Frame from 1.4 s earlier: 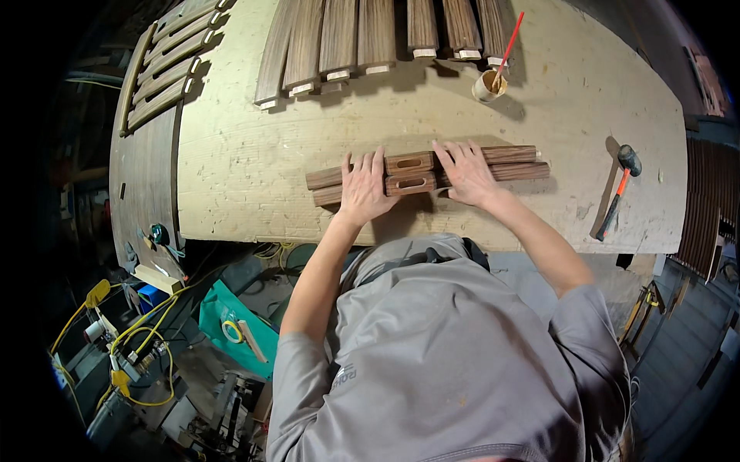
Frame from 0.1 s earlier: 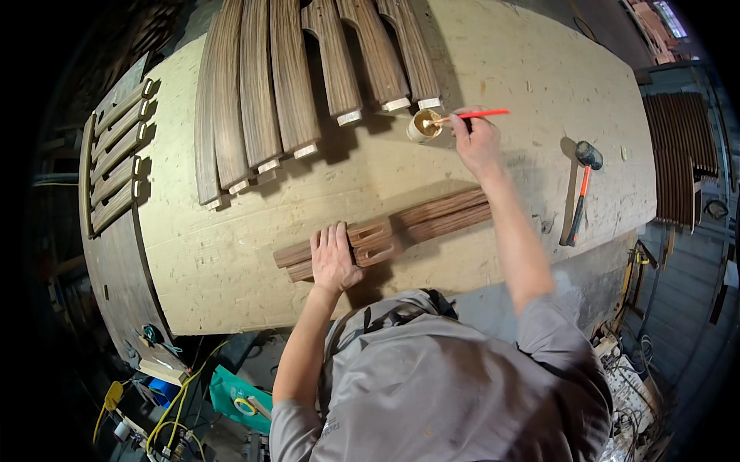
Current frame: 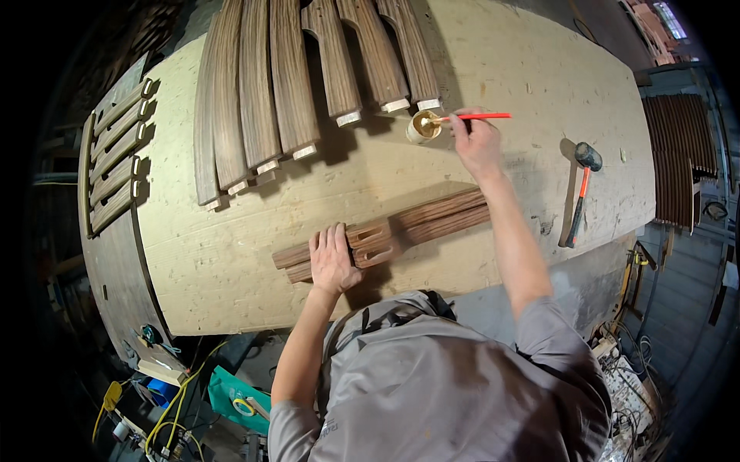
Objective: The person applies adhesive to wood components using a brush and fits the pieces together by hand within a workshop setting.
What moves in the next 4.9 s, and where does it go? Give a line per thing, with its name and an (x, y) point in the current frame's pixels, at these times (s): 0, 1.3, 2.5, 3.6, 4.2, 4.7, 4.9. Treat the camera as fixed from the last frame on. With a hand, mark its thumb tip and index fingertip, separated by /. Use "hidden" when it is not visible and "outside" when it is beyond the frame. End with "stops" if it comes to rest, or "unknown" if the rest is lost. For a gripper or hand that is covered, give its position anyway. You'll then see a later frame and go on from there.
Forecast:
red-handled glue brush: (465, 118) (438, 213) (387, 228) (456, 138) (450, 256) (442, 257) (417, 268)
wooden rail with mortise: (377, 229) (376, 228) (380, 226) (376, 230) (374, 241) (368, 245) (365, 246)
wooden rail with mortise: (379, 251) (382, 247) (382, 246) (372, 252) (377, 264) (371, 268) (368, 269)
left hand: (359, 260)/(340, 222) (367, 251)/(345, 217) (365, 258)/(346, 221) (352, 263)/(326, 236) (357, 268)/(340, 235) stops
right hand: (455, 116)/(458, 117) (442, 204)/(442, 209) (394, 221)/(397, 221) (451, 129)/(444, 140) (449, 249)/(446, 256) (424, 256)/(426, 259) (399, 269)/(406, 267)

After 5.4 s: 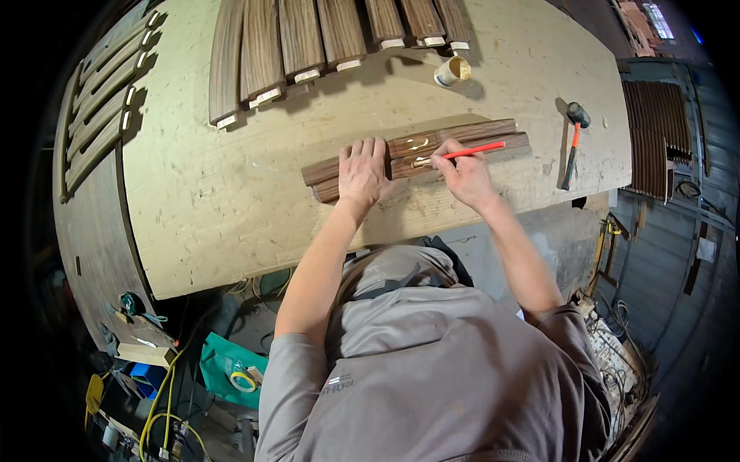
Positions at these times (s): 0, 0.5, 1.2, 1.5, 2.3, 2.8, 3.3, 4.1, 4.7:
red-handled glue brush: (459, 154) (537, 96) (482, 62) (482, 62) (503, 74) (503, 75) (518, 82) (388, 179) (368, 189)
curved wooden slat with tenons: (225, 52) (225, 52) (225, 52) (225, 52) (222, 29) (207, 51) (193, 131) (237, 130) (217, 146)
left hand: (397, 176)/(380, 143) (387, 180)/(374, 141) (389, 183)/(369, 137) (366, 175)/(334, 134) (227, 118)/(192, 105) (205, 142)/(179, 143) (226, 198)/(226, 192) (253, 167)/(261, 164) (243, 164)/(258, 150)
right hand: (438, 158)/(445, 161) (530, 84)/(525, 90) (482, 118)/(485, 108) (481, 75)/(484, 72) (492, 64)/(494, 75) (497, 66)/(495, 72) (525, 74)/(512, 76) (355, 186)/(363, 187) (351, 187)/(359, 189)

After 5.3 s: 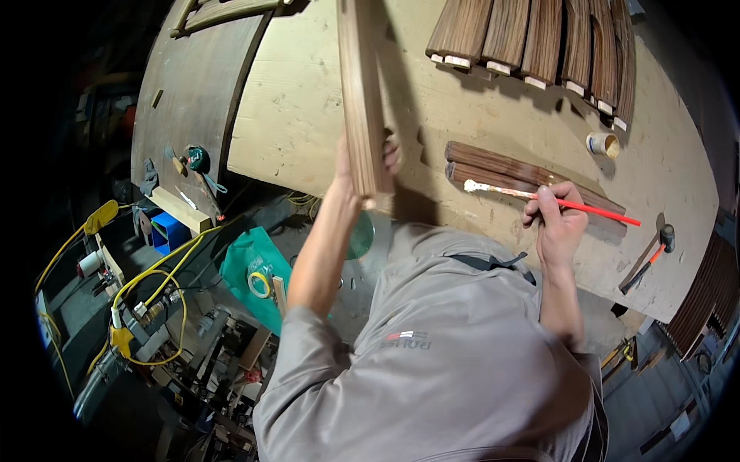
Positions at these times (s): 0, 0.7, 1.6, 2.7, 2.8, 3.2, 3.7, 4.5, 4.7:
red-handled glue brush: (550, 201) (481, 224) (519, 204) (501, 101) (487, 97) (465, 92) (503, 92) (473, 89) (448, 90)
curved wooden slat with tenons: (361, 81) (328, 145) (335, 135) (337, 123) (335, 125) (334, 126) (340, 98) (305, 117) (303, 117)
left hand: (360, 121)/(387, 133) (365, 166)/(372, 174) (341, 179)/(358, 189) (388, 136)/(345, 98) (390, 136)/(347, 97) (389, 136)/(347, 98) (370, 143)/(359, 97) (330, 131)/(362, 113) (329, 132)/(362, 114)
right hand: (545, 188)/(544, 196) (460, 221)/(467, 220) (502, 200)/(508, 204) (479, 88)/(484, 85) (460, 82)/(467, 78) (436, 78)/(443, 76) (489, 85)/(492, 82) (447, 83)/(448, 76) (426, 85)/(428, 75)

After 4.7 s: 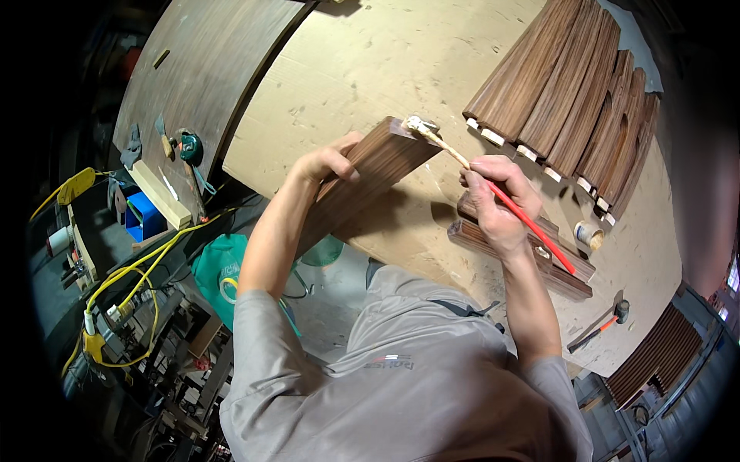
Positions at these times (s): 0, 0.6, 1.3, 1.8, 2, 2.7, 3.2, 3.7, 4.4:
red-handled glue brush: (490, 186) (623, 289) (620, 267) stops
curved wooden slat with tenons: (350, 185) (391, 227) (376, 243) (369, 240) (366, 241) (415, 160) (421, 141) (418, 140) (345, 189)
left hand: (351, 175)/(386, 160) (415, 238)/(423, 169) (428, 229)/(448, 182) (431, 233)/(454, 180) (430, 233)/(454, 180) (430, 177)/(414, 123) (435, 155)/(420, 101) (425, 159)/(410, 108) (360, 206)/(334, 168)
right hand: (474, 176)/(480, 169) (627, 275)/(624, 273) (581, 256)/(583, 246) (513, 211)/(483, 184) (515, 210)/(478, 190) (538, 273)/(551, 255) (531, 259)/(541, 250) (554, 286)/(566, 278) (583, 304)/(596, 291)

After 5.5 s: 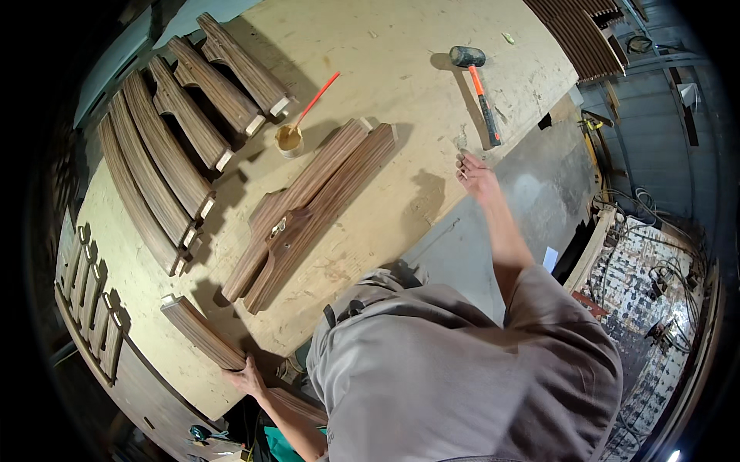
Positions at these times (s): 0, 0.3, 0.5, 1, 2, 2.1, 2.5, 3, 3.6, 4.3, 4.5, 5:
wooden rail with mortise: (290, 233) (290, 233) (290, 233) (290, 233) (290, 233) (290, 233) (290, 233) (290, 233) (290, 233) (312, 255) (311, 257) (309, 250)
curved wooden slat with tenons: (235, 362) (233, 368) (236, 377) (225, 389) (126, 366) (108, 334) (144, 341) hidden (336, 68) (364, 96) (384, 90) (408, 95)
left hand: (248, 355)/(220, 362) (248, 360)/(221, 364) (256, 373)/(223, 378) (247, 394)/(199, 396) (193, 327)/(174, 292) (166, 323)/(151, 291) unknown
right hand: (466, 169)/(461, 149) (466, 157)/(462, 149) (474, 161)/(472, 157) (402, 166)/(411, 183) (272, 279)/(214, 245) (255, 280)/(188, 250) (168, 344)/(133, 257) (190, 349)/(131, 282) outside outside outside (525, 12)/outside

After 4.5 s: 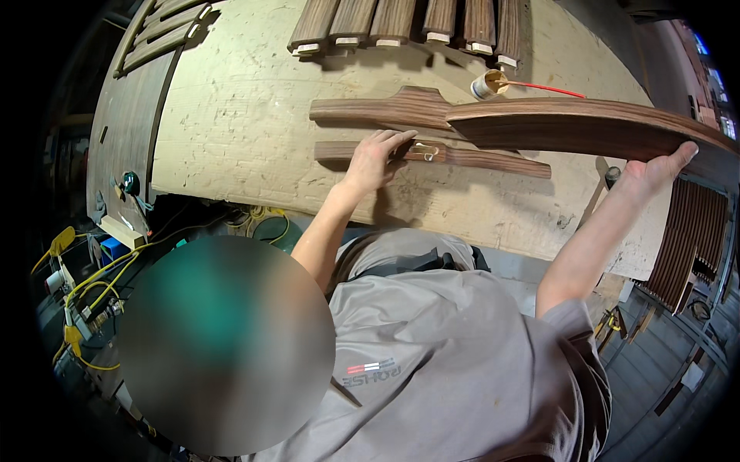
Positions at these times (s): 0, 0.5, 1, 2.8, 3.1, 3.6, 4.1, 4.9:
curved wooden slat with tenons: (601, 127) (602, 146) (599, 148) (584, 101) (572, 86) (505, 64) (540, 83) (592, 119)
left hand: (403, 160)/(414, 131) (397, 153)/(419, 133) (391, 157)/(417, 142) (401, 159)/(407, 122) (404, 159)/(409, 119) (410, 153)/(407, 111) (411, 156)/(410, 120) (416, 164)/(418, 120)
right hand: (695, 146)/(679, 128) (694, 178)/(683, 153) (691, 175)/(680, 156) (665, 98)/(646, 84) (650, 69)/(631, 58) (604, 10)/outside unknown

